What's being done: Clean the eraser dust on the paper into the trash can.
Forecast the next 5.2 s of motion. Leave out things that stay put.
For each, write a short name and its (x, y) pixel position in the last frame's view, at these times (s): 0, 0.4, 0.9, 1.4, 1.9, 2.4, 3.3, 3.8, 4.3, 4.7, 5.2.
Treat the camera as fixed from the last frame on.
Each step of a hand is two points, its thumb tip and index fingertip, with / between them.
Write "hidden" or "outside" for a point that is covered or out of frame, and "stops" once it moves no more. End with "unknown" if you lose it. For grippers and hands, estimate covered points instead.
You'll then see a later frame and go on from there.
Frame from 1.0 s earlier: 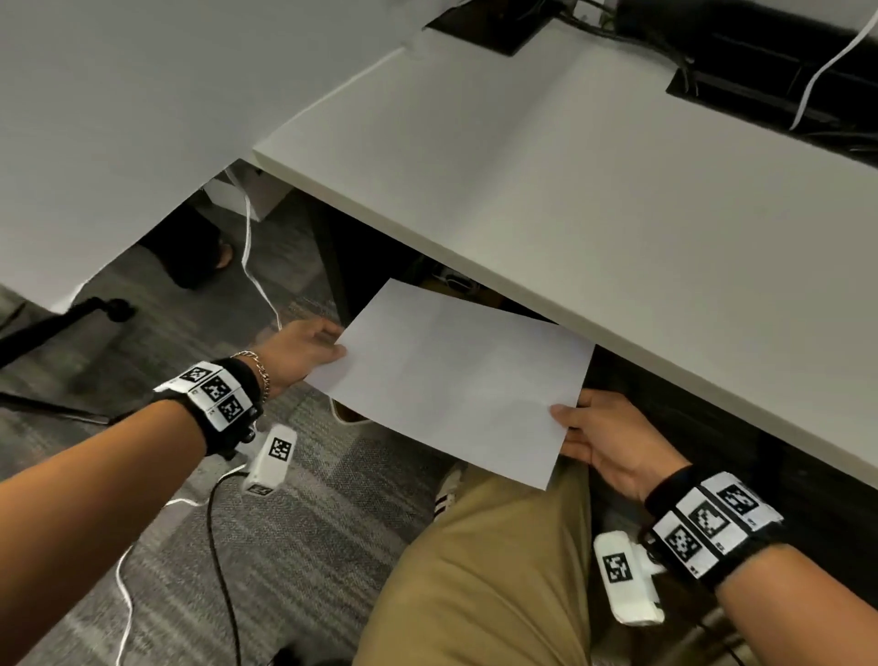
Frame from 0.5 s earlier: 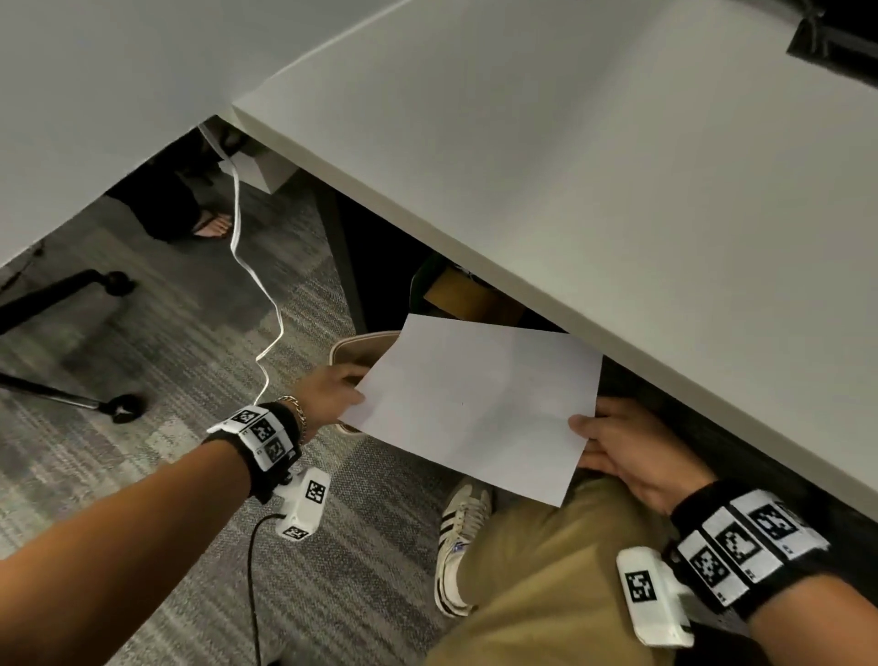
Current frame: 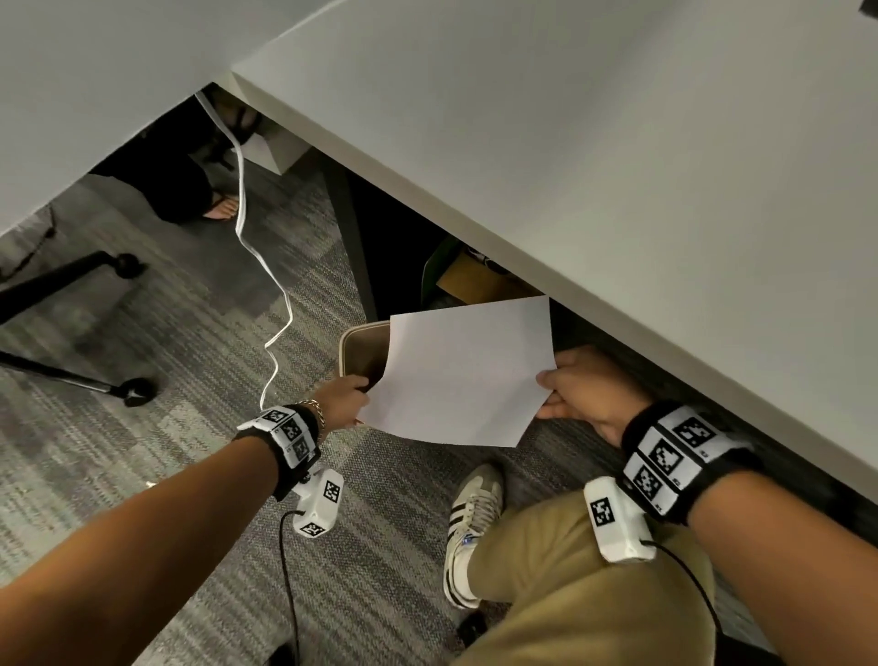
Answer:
white sheet of paper: (462, 375) (458, 367) (458, 368) (449, 364) (440, 382) (456, 373) (473, 364) (445, 376) (458, 389) (427, 387) (463, 384)
left hand: (364, 398)/(367, 381) (471, 496)/(482, 385) (405, 441)/(420, 388) (510, 461)/(496, 374) (490, 487)/(480, 379) (377, 442)/(386, 403) (374, 432)/(377, 384) (464, 451)/(485, 388) (400, 384)/(390, 343) (473, 355)/(468, 323) (391, 366)/(356, 382)
right hand: (539, 380)/(527, 373) (526, 379)/(511, 375) (526, 378)/(510, 377) (501, 367)/(487, 375) (507, 372)/(492, 377) (525, 373)/(509, 373) (533, 366)/(524, 364) (495, 374)/(486, 374) (511, 379)/(502, 380) (499, 368)/(486, 368) (518, 358)/(504, 353)

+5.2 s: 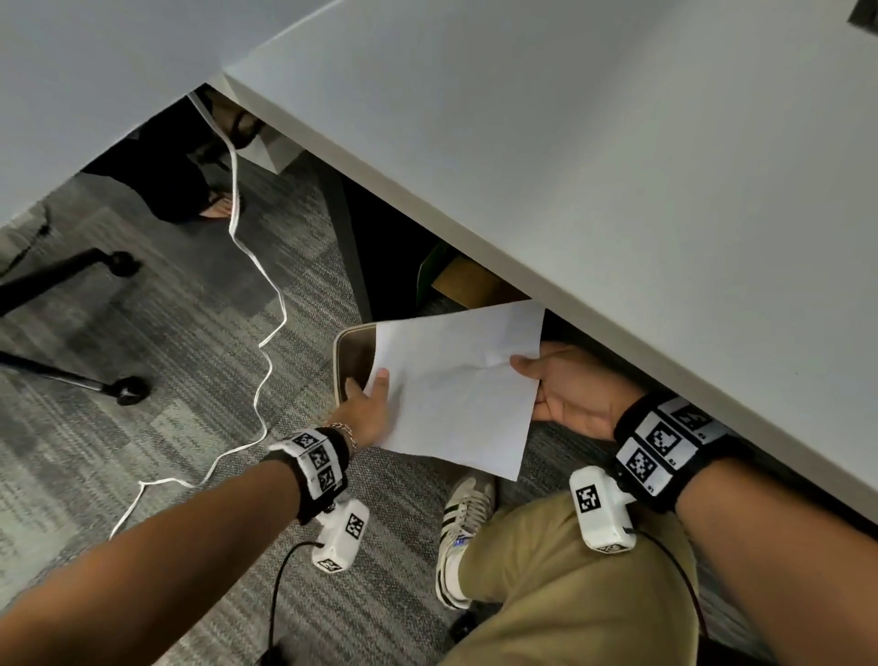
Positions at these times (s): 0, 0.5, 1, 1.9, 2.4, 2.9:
white sheet of paper: (457, 386) (432, 382) (414, 445) outside outside outside
left hand: (385, 367)/(350, 383) (375, 414)/(378, 397) (343, 446)/(345, 414) (737, 358)/(757, 106) outside outside
right hand: (510, 360)/(497, 356) (485, 405)/(474, 389) (471, 392)/(469, 400) outside outside outside

